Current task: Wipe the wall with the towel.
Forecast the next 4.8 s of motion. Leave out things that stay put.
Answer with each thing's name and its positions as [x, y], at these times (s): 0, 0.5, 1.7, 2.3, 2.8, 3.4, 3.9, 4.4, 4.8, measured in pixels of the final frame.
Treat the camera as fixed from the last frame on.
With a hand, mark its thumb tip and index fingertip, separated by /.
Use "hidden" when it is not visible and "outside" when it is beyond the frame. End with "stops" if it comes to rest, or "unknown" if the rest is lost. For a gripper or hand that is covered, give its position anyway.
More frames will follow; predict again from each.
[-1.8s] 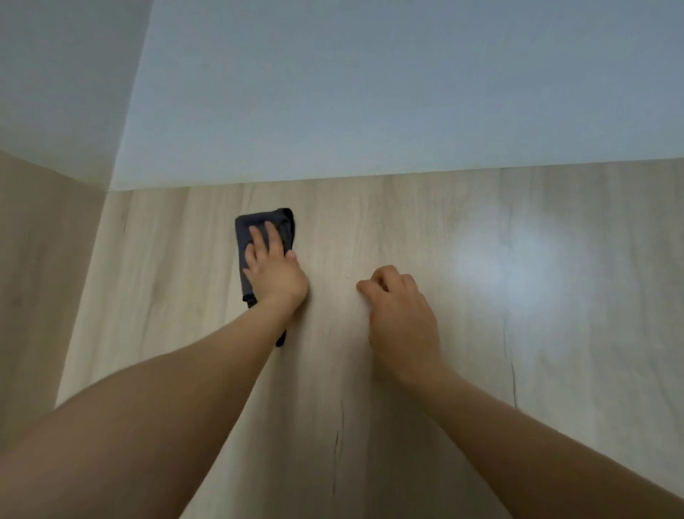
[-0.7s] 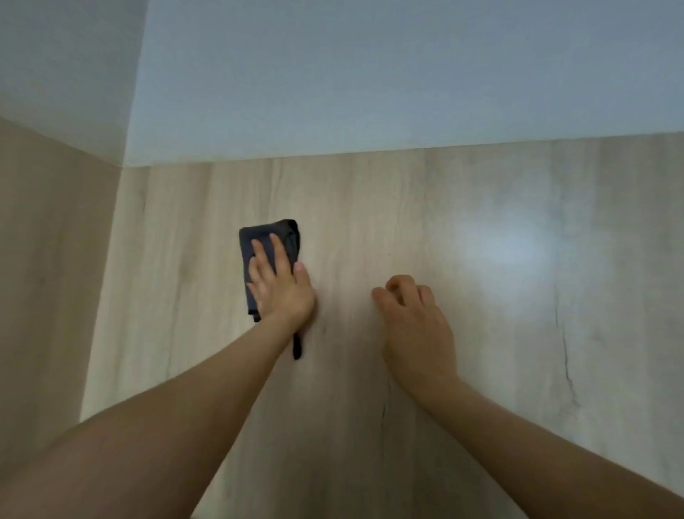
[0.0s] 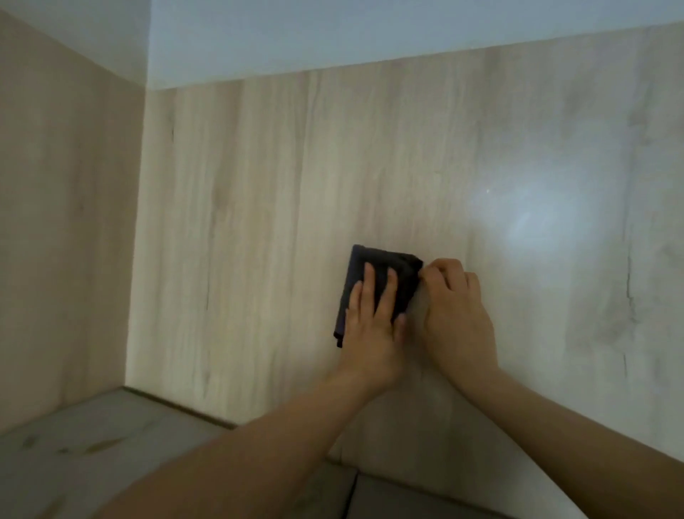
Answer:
dark gray towel: [376, 287] [370, 332] [388, 419] [409, 456] [366, 445] [320, 429] [305, 430] [259, 354] [266, 277]
left hand: [399, 303]/[371, 262] [368, 349]/[365, 299] [386, 416]/[362, 378] [284, 462]/[300, 448] [280, 470]/[298, 456] [232, 445]/[245, 433] [201, 454]/[216, 435] [202, 454]/[218, 437] [223, 400]/[230, 390]
right hand: [425, 311]/[421, 282] [429, 349]/[419, 310] [400, 404]/[389, 382] [446, 489]/[406, 464] [384, 454]/[358, 434] [332, 443]/[323, 434] [319, 446]/[314, 440] [274, 380]/[270, 368] [279, 298]/[277, 286]

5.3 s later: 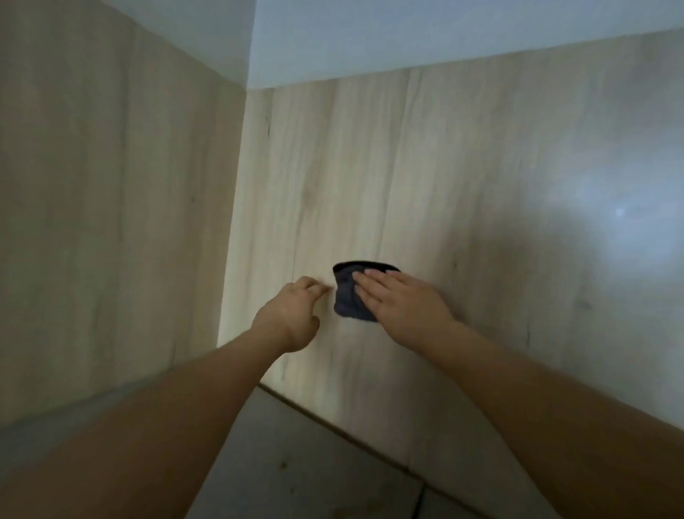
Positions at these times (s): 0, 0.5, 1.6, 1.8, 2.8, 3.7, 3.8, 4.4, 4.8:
dark gray towel: [360, 290] [366, 220] [368, 109] [389, 97] [267, 113] [372, 124] [351, 139] [361, 144] [363, 124]
left hand: [318, 310]/[330, 276] [348, 222]/[339, 203] [356, 96]/[344, 95] [380, 88]/[368, 83] [260, 105]/[238, 101] [363, 114]/[344, 114] [338, 122]/[321, 134] [353, 128]/[333, 130] [348, 124]/[356, 112]
right hand: [379, 306]/[373, 301] [393, 258]/[373, 224] [448, 85]/[420, 82] [437, 82]/[411, 77] [366, 112]/[354, 101] [437, 73]/[419, 87] [442, 98]/[421, 90] [435, 69]/[413, 84] [369, 147]/[362, 138]

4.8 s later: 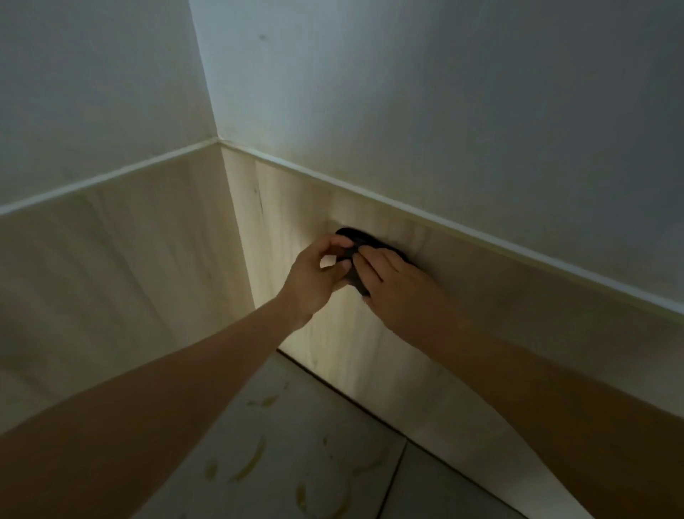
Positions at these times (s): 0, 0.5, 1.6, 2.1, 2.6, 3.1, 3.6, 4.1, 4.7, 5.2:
dark gray towel: [363, 255] [302, 234] [247, 217] [241, 203] [284, 280] [330, 292] [395, 303] [319, 290] [256, 268] [261, 304]
left hand: [347, 265]/[354, 247] [240, 262]/[250, 233] [186, 266]/[188, 254] [187, 286]/[192, 279] [187, 289]/[191, 287] [278, 352]/[294, 322] [327, 390]/[336, 354] [266, 376]/[269, 344] [224, 396]/[229, 370] [238, 404]/[236, 376]
right hand: [370, 291]/[362, 264] [312, 269]/[298, 256] [261, 237]/[271, 233] [246, 227]/[221, 203] [306, 301]/[304, 289] [361, 323]/[340, 302] [412, 329]/[394, 301] [333, 310]/[327, 293] [259, 286]/[239, 269] [262, 321]/[247, 308]

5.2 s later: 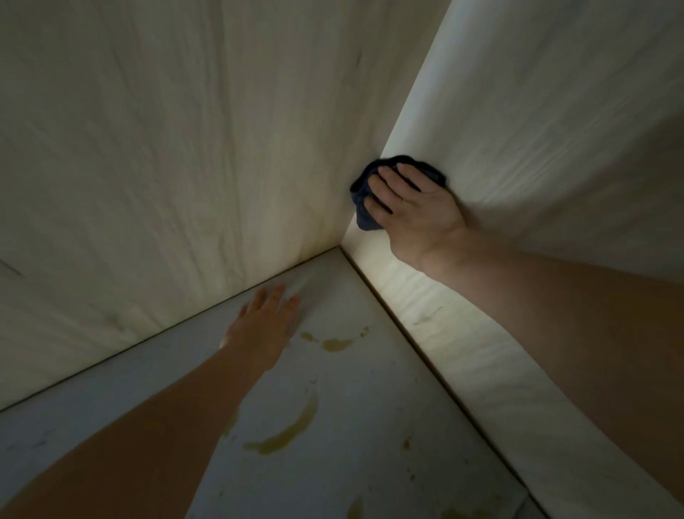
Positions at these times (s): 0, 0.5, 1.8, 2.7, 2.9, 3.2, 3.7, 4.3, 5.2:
dark gray towel: [389, 188] [359, 239] [393, 289] [435, 246] [459, 181] [535, 241] [576, 282] [521, 334] [472, 379]
left hand: [287, 329]/[295, 287] [288, 331]/[297, 289] [288, 337]/[295, 291] [310, 359]/[321, 310] [312, 324]/[328, 287] [332, 322]/[348, 281] [356, 335]/[371, 300] [339, 355]/[346, 310] [336, 365]/[351, 324]
right hand: [381, 219]/[360, 187] [347, 263]/[337, 240] [395, 320]/[399, 304] [448, 289]/[440, 263] [457, 208]/[432, 157] [557, 292]/[526, 242] [602, 324]/[554, 281] unknown

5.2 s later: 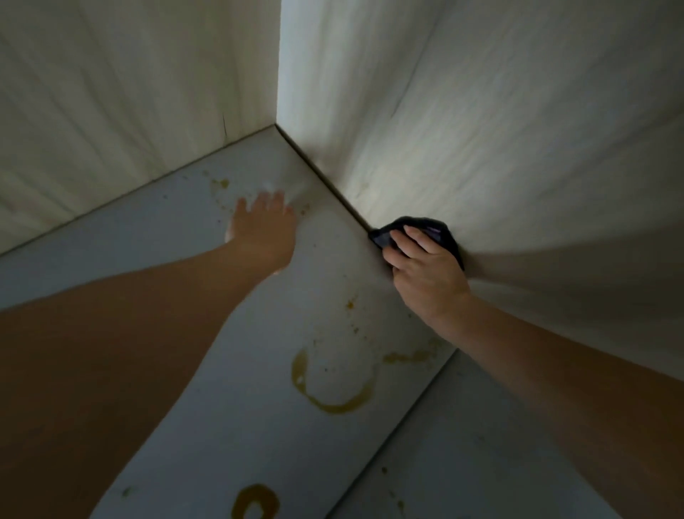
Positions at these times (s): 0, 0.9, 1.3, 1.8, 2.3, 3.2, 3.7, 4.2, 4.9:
dark gray towel: [415, 241] [429, 156] [592, 155] outside outside outside [484, 194] [367, 164] [449, 253]
left hand: [277, 242]/[290, 202] [309, 245]/[315, 211] [386, 212]/[393, 154] [601, 96]/outside [619, 107]/outside [564, 214]/outside [395, 234]/[428, 164] [314, 276]/[315, 228] [304, 278]/[314, 227]
right hand: [399, 275]/[411, 282] [436, 188]/[422, 158] [614, 194]/[570, 146] outside outside outside/[670, 276] [494, 248]/[470, 228] [345, 193]/[331, 184] [434, 286]/[439, 282]

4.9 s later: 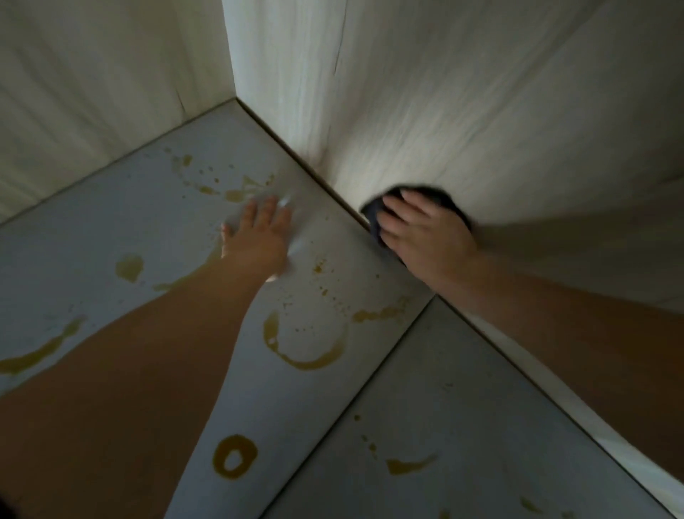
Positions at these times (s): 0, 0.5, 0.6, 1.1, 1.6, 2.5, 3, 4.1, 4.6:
dark gray towel: [410, 212] [474, 261] [464, 238] [457, 256] [394, 216] [238, 106] [260, 133] [494, 358] [494, 361]
left hand: [275, 248]/[281, 198] [342, 285]/[363, 248] [343, 289]/[359, 250] [304, 260]/[315, 225] [214, 184]/[207, 150] [215, 190]/[208, 150] [215, 194]/[208, 155] [429, 374]/[437, 334] [424, 375]/[424, 331]
right hand: [397, 244]/[404, 242] [466, 282]/[463, 269] [461, 266]/[451, 248] [452, 285]/[448, 272] [379, 229]/[371, 228] [229, 91]/[229, 81] [261, 136]/[261, 109] [484, 349]/[482, 319] [480, 359]/[479, 329]

